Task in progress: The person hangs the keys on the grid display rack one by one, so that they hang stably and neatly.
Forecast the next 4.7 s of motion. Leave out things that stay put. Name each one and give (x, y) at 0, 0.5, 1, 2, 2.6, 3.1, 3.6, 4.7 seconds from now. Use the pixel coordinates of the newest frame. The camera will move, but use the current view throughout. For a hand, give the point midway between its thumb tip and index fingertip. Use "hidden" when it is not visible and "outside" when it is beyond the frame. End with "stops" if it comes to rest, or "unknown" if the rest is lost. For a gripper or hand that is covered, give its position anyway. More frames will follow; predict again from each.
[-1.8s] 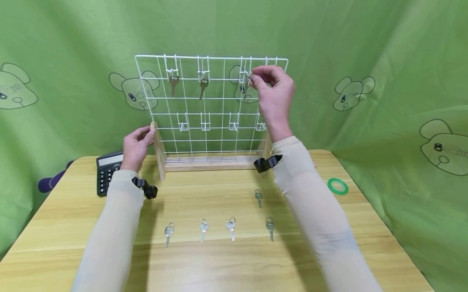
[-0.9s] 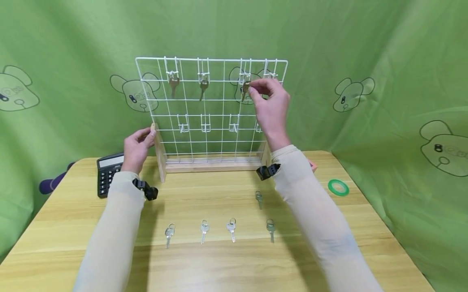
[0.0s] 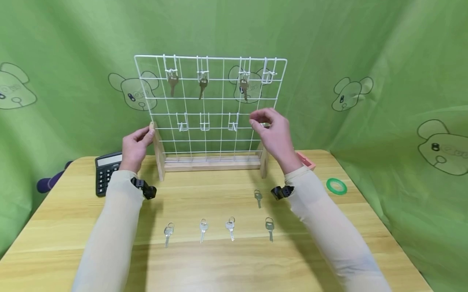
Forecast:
silver key on ring: (258, 197) (258, 197) (258, 197) (258, 197) (259, 197) (260, 197) (262, 199) (257, 187)
right hand: (262, 119) (265, 136) (267, 154) (270, 183) (269, 188) (269, 189) (270, 190) (269, 180)

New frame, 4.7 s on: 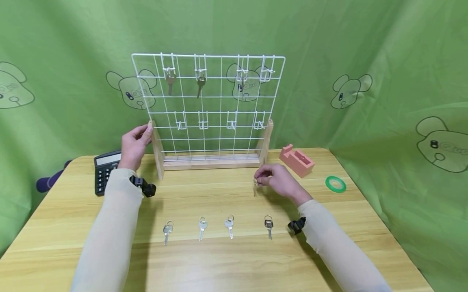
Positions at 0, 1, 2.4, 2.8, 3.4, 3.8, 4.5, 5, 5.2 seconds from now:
silver key on ring: (256, 186) (256, 173) (262, 151) (263, 139) (265, 122) (269, 110) (274, 92) (274, 85) (273, 85)
right hand: (268, 179) (269, 166) (274, 141) (276, 130) (278, 113) (281, 101) (289, 79) (289, 72) (288, 72)

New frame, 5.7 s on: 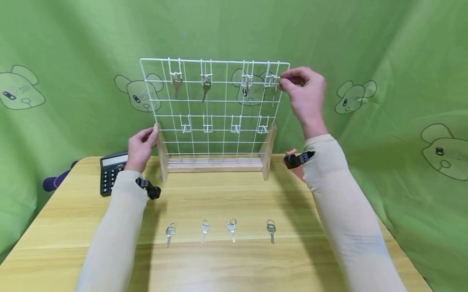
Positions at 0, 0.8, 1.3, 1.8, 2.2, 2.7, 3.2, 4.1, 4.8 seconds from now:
right hand: (292, 79) (284, 118) (266, 143) (244, 161) (228, 173) (206, 194) (192, 211) (186, 222) (189, 217)

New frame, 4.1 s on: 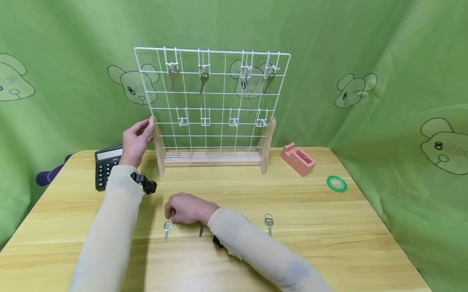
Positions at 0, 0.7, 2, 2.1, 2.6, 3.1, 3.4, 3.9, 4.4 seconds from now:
silver key on ring: (167, 228) (170, 226) (176, 195) (177, 193) (181, 176) (183, 164) (185, 160) (182, 148) (181, 139)
right hand: (184, 217) (187, 212) (187, 188) (188, 186) (193, 170) (195, 157) (197, 151) (194, 139) (194, 128)

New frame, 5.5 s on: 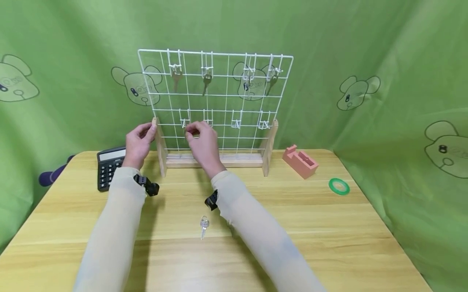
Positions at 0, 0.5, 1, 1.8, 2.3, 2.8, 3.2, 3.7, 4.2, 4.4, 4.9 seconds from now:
silver key on ring: (204, 225) (204, 225) (204, 225) (204, 225) (204, 225) (204, 225) (205, 226) (204, 227) (205, 230) (204, 226) (205, 216)
right hand: (199, 132) (202, 142) (204, 155) (215, 187) (217, 205) (215, 214) (218, 216) (219, 215) (217, 216) (215, 215) (216, 206)

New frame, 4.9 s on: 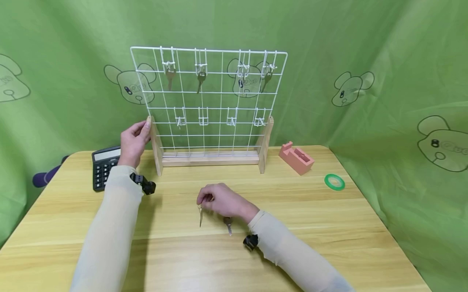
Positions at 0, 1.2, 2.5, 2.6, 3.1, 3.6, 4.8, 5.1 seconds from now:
silver key on ring: (201, 214) (203, 189) (206, 161) (206, 160) (204, 152) (205, 143) (204, 134) (204, 131)
right hand: (213, 204) (215, 181) (218, 152) (218, 151) (217, 142) (218, 133) (217, 126) (219, 129)

